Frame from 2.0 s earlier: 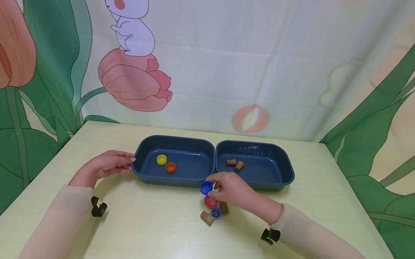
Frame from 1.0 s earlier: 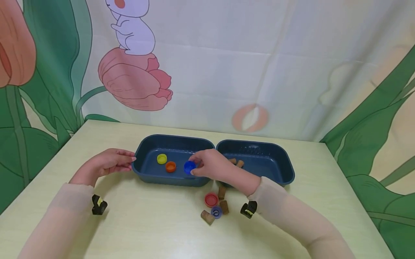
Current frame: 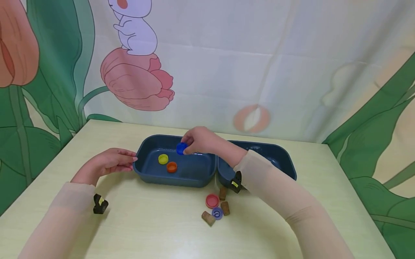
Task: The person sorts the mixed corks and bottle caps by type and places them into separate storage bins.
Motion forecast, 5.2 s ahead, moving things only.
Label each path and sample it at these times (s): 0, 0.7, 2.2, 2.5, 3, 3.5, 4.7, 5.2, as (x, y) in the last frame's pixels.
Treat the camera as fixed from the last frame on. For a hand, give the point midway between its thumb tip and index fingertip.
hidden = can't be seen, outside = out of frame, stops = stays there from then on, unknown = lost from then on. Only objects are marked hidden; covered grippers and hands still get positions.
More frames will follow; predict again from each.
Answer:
blue bottle cap: (182, 149) (174, 142) (170, 149) (171, 152) (173, 156) stops
right hand: (181, 147) (174, 140) (171, 146) (171, 148) (173, 151) (172, 152) (172, 146) (169, 144)

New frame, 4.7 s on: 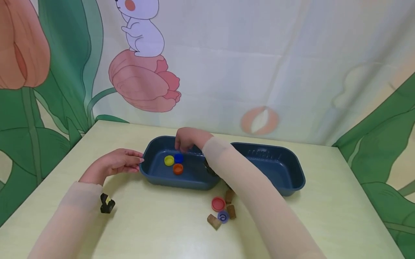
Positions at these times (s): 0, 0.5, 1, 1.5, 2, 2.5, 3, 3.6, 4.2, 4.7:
right hand: (178, 147) (175, 145) (179, 155) (192, 159) (217, 166) (229, 186) (228, 200) stops

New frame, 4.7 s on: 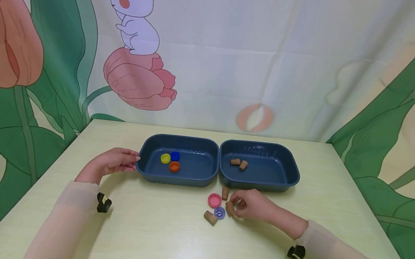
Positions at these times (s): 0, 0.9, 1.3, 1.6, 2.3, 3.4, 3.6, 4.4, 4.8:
brown cork: (230, 208) (243, 203) (248, 197) (252, 195) (263, 177) (263, 153) (261, 151) stops
right hand: (226, 200) (234, 196) (240, 192) (244, 189) (253, 173) (254, 151) (252, 149) (250, 146) (249, 148)

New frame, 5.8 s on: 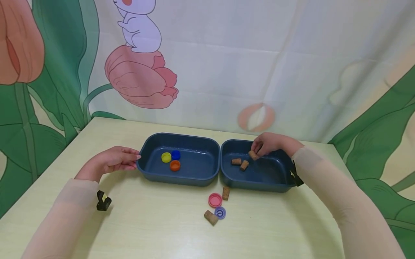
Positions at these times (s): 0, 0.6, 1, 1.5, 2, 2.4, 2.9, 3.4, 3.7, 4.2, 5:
right hand: (244, 151) (242, 154) (242, 155) (243, 156) (244, 157) (244, 156) (245, 148) (251, 144) (253, 153) (248, 168) (222, 200)

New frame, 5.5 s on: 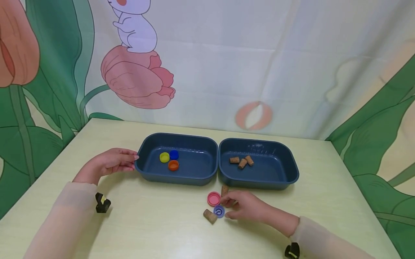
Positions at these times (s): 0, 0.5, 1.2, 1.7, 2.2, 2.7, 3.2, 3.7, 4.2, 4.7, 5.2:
lavender bottle cap: (219, 212) (219, 211) (220, 211) (225, 201) (224, 182) (218, 152) (206, 136) (196, 131) (186, 138) (184, 142) (183, 149)
right hand: (216, 201) (213, 202) (214, 201) (218, 192) (217, 177) (212, 150) (201, 136) (193, 131) (183, 137) (182, 141) (182, 147)

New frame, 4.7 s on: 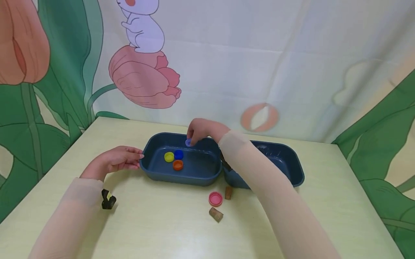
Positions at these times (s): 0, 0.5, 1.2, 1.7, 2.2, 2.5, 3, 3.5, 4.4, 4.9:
lavender bottle cap: (189, 142) (187, 149) (188, 157) (187, 159) stops
right hand: (187, 141) (186, 147) (187, 154) (186, 156) (186, 157) (185, 157) (186, 152) (186, 144) (200, 143) (211, 160)

